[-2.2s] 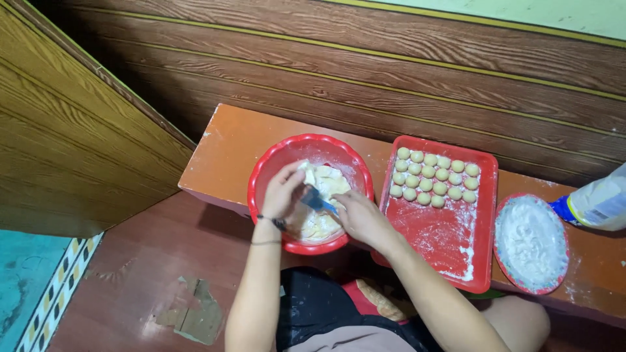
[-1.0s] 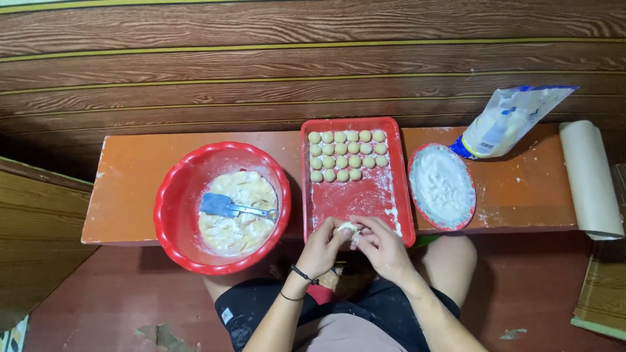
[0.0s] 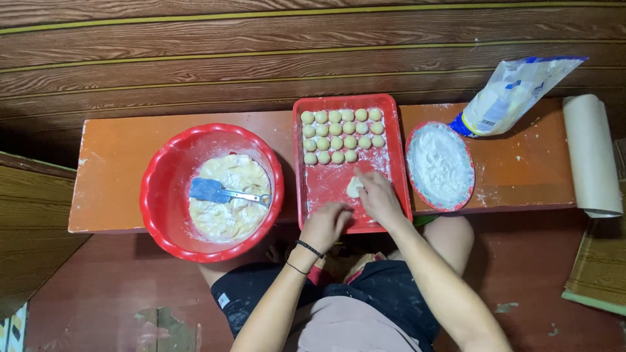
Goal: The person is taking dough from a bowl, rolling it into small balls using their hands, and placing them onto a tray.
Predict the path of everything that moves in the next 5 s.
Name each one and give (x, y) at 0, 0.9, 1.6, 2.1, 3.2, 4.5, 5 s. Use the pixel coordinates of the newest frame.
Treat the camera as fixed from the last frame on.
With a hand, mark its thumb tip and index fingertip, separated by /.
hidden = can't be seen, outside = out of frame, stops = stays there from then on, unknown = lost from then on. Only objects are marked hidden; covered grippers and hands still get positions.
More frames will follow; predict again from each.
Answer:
right hand: (359, 191)/(354, 174) (371, 197)/(375, 208) (359, 192)/(363, 201) (350, 186)/(357, 186) (361, 179)/(362, 188) (340, 182)/(347, 184) (362, 166)/(354, 170)

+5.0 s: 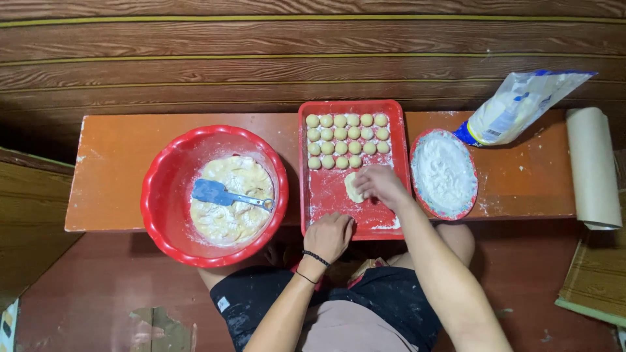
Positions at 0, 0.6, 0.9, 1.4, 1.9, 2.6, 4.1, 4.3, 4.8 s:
small piece of dough: (354, 187) (355, 186) (354, 186) (353, 182) (353, 176) (354, 175) (349, 175) (346, 178) (378, 189)
left hand: (351, 222)/(347, 222) (348, 221)/(344, 220) (347, 222)/(344, 221) (360, 218)/(360, 196) (346, 194)/(350, 183) (347, 184)/(350, 180) (338, 181)/(339, 171) (324, 191)/(327, 180) (328, 207)/(332, 196)
right hand: (364, 171)/(356, 174) (363, 206)/(360, 195) (359, 200)/(361, 199) (365, 200)/(358, 194) (359, 189)/(359, 185) (359, 181)/(357, 174) (347, 179)/(350, 169) (353, 181)/(354, 177) (383, 197)/(384, 192)

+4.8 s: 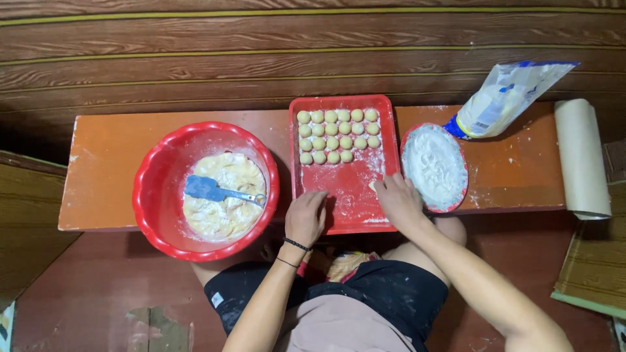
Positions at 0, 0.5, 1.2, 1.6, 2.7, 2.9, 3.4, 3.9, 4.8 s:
small piece of dough: (375, 186) (379, 192) (347, 194) (345, 194) (357, 196) (356, 200) (355, 200) (353, 201) (355, 195)
left hand: (325, 204)/(329, 193) (325, 206)/(331, 196) (348, 201)/(342, 194) (356, 202)/(355, 206) (352, 204)/(359, 209) (354, 206)/(358, 216) (353, 214)/(351, 204) (354, 207)/(356, 216) (354, 211)/(355, 203)
right hand: (380, 194)/(380, 189) (387, 201)/(383, 190) (352, 201)/(349, 187) (350, 190)/(344, 170) (352, 194)/(342, 192) (352, 187)/(350, 200) (355, 183)/(345, 181) (355, 183)/(344, 179) (361, 174)/(351, 168)

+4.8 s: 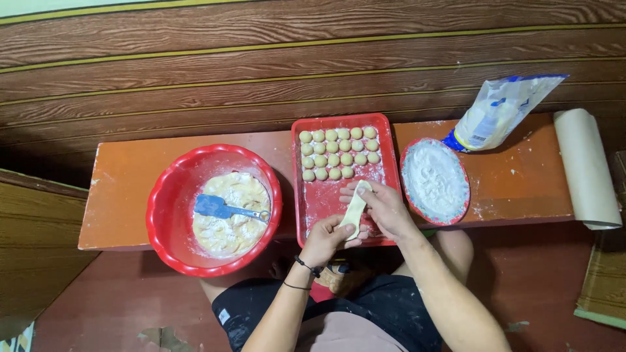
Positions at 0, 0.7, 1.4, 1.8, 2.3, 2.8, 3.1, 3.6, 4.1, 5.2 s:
small piece of dough: (355, 209) (355, 215) (356, 218) (356, 228) (357, 224) (349, 229) (350, 233) (349, 233) (343, 236) (343, 236)
left hand: (354, 225)/(356, 218) (359, 221)/(359, 227) (358, 223)/(359, 228) (361, 225)/(364, 222) (360, 246)/(362, 221) (360, 220)/(364, 226) (355, 216)/(362, 218) (350, 217)/(359, 217) (343, 212)/(353, 221) (351, 210)/(355, 222)
right hand: (359, 189)/(350, 183) (351, 195)/(342, 187) (349, 203)/(343, 195) (353, 198)/(345, 188) (361, 191)/(352, 182) (351, 205)/(343, 195) (349, 214)/(344, 199) (352, 214)/(348, 196) (353, 217)/(345, 210) (354, 218)/(349, 211)

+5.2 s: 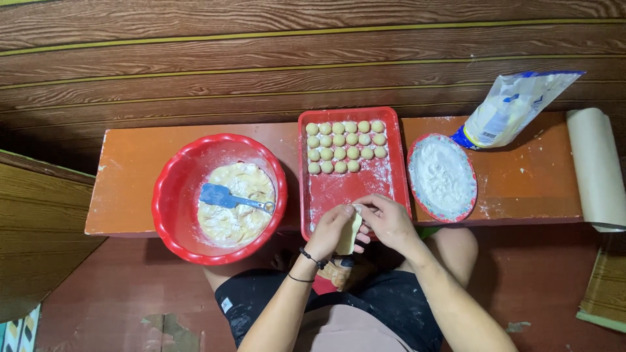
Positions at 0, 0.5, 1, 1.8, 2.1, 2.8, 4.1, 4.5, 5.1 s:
small piece of dough: (349, 230) (350, 224) (349, 224) (346, 218) (347, 218) (350, 214) (350, 210) (352, 207) (351, 200)
left hand: (357, 204)/(362, 216) (359, 200)/(371, 212) (350, 196)/(356, 203) (351, 197)/(352, 201) (344, 198)/(348, 203) (344, 199)/(346, 198) (345, 202)/(345, 197) (346, 206)/(343, 198) (342, 201)/(342, 193)

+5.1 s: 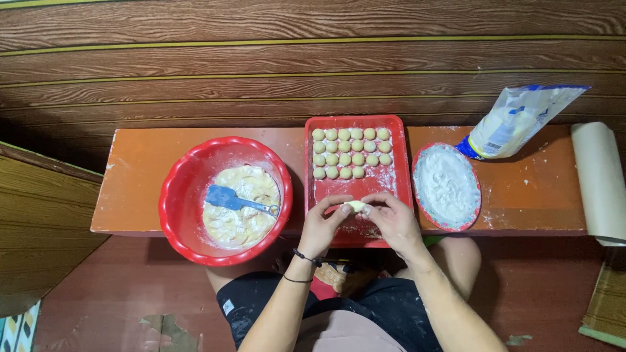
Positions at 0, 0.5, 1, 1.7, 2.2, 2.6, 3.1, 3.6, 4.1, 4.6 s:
small piece of dough: (356, 206) (355, 195) (360, 187) (371, 193) (376, 192) (373, 216) (372, 219) (368, 213) (365, 209) (355, 212)
left hand: (348, 207)/(347, 199) (352, 201)/(344, 196) (363, 196)/(353, 191) (370, 204)/(368, 182) (366, 198)/(366, 180) (355, 210)/(359, 198) (367, 224)/(366, 197) (360, 218)/(367, 196) (367, 222)/(364, 203) (359, 216)/(360, 195)
right hand: (365, 210)/(364, 200) (363, 202)/(367, 194) (370, 194)/(368, 187) (386, 201)/(380, 190) (389, 207)/(390, 183) (384, 230)/(380, 216) (387, 228)/(385, 219) (383, 216)/(378, 211) (367, 218)/(369, 207) (362, 225)/(357, 212)

